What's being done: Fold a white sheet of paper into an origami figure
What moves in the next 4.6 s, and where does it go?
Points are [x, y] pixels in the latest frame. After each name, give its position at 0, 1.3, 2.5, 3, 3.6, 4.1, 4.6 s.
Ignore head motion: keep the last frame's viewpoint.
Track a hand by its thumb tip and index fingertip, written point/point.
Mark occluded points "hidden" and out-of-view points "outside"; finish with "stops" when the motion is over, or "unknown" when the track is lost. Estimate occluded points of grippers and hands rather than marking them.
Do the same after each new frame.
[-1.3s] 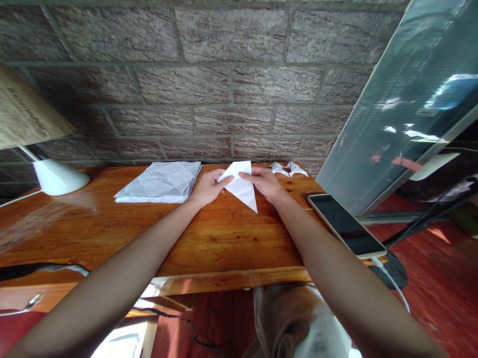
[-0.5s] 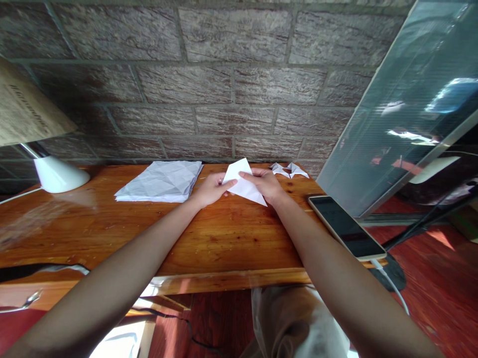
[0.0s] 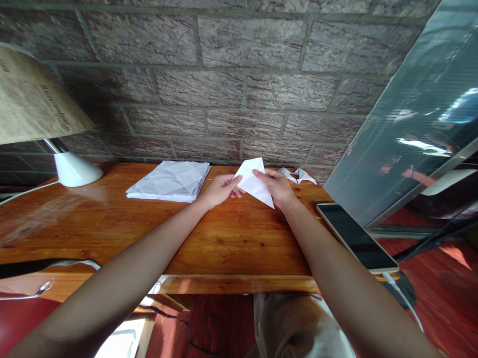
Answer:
white folded origami paper: [253, 181] [249, 186] [252, 188] [250, 189] [251, 194] [250, 198] [246, 197]
left hand: [246, 176]/[243, 187] [239, 175]/[240, 172] [240, 177]/[244, 168] [245, 186]/[241, 167] [239, 178]/[245, 170] [241, 180]/[244, 175] [239, 177]/[238, 185]
right hand: [252, 171]/[253, 172] [252, 171]/[253, 171] [256, 169]/[257, 164] [249, 175]/[249, 168] [243, 182]/[249, 178] [242, 181]/[244, 176] [239, 184]/[238, 180]

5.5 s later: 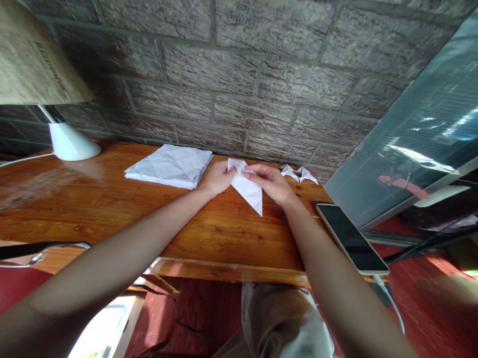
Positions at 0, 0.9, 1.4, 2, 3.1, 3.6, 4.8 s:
white folded origami paper: [247, 185] [252, 193] [251, 194] [250, 193] [245, 184] [248, 183] [248, 188]
left hand: [241, 166]/[240, 174] [249, 171]/[241, 183] [248, 172]/[237, 183] [248, 169]/[239, 181] [241, 167]/[239, 173] [243, 171]/[245, 172] [246, 173]/[251, 168]
right hand: [246, 175]/[245, 171] [253, 164]/[253, 170] [251, 167]/[249, 171] [251, 167]/[249, 173] [246, 172]/[246, 173] [248, 170]/[250, 169] [246, 174]/[245, 175]

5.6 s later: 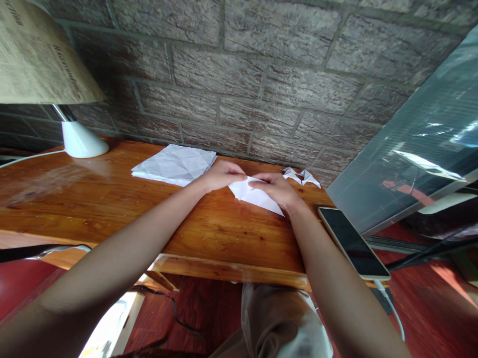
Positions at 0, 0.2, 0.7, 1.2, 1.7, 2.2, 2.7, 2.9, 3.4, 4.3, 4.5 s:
white folded origami paper: [254, 194] [253, 193] [254, 191] [251, 187] stops
right hand: [248, 184]/[247, 183] [248, 184]/[246, 182] [250, 181]/[251, 177] [250, 176]/[252, 176] [252, 171]/[254, 174] [253, 175]/[252, 173] [252, 174]/[252, 174] [252, 174]/[251, 174] [253, 171]/[251, 173] [251, 174]/[251, 173] [251, 175]/[251, 174]

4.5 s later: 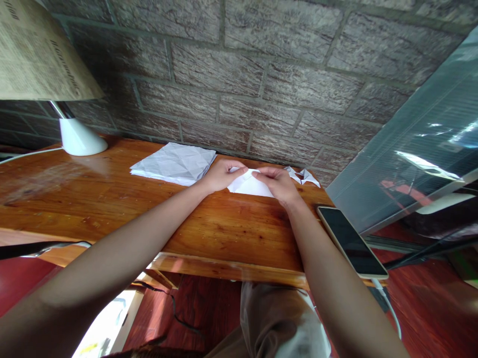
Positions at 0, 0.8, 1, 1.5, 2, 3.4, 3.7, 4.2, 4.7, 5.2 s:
white folded origami paper: [250, 184] [248, 185] [248, 186] [250, 179] [254, 177] [254, 180] [254, 182] [254, 186] [255, 191] [254, 193]
left hand: [250, 169]/[249, 174] [252, 172]/[247, 180] [253, 174]/[248, 181] [247, 158]/[250, 166] [250, 161]/[251, 160] [246, 174]/[251, 171] [245, 175]/[251, 174] [246, 176]/[254, 175] [245, 178]/[252, 180] [254, 177]/[255, 178]
right hand: [251, 174]/[251, 173] [252, 171]/[250, 175] [252, 170]/[251, 178] [260, 164]/[259, 174] [262, 163]/[261, 171] [254, 168]/[256, 166] [252, 171]/[254, 169] stops

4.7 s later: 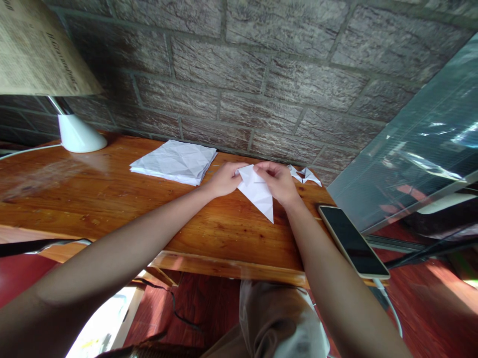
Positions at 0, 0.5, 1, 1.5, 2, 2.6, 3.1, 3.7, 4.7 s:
right hand: [254, 167]/[254, 169] [252, 171]/[253, 167] [250, 175]/[253, 168] [254, 172]/[256, 168] [251, 177]/[254, 171] stops

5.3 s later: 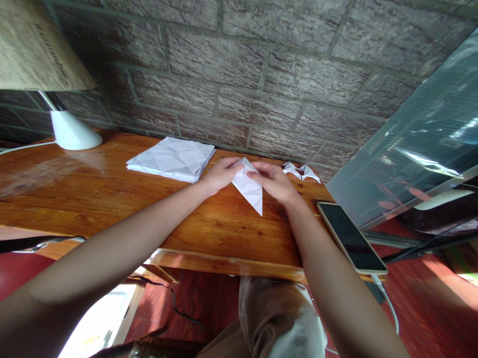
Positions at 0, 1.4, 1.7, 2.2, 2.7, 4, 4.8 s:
left hand: [248, 166]/[248, 169] [248, 171]/[249, 166] [250, 170]/[249, 166] [252, 172]/[251, 165] [252, 173]/[254, 157] [245, 165]/[243, 160] [245, 168]/[249, 161]
right hand: [246, 173]/[243, 170] [245, 170]/[247, 165] [246, 168]/[248, 164] [249, 169]/[249, 163] [251, 169]/[252, 162] [248, 171]/[244, 162] [251, 160]/[249, 163]

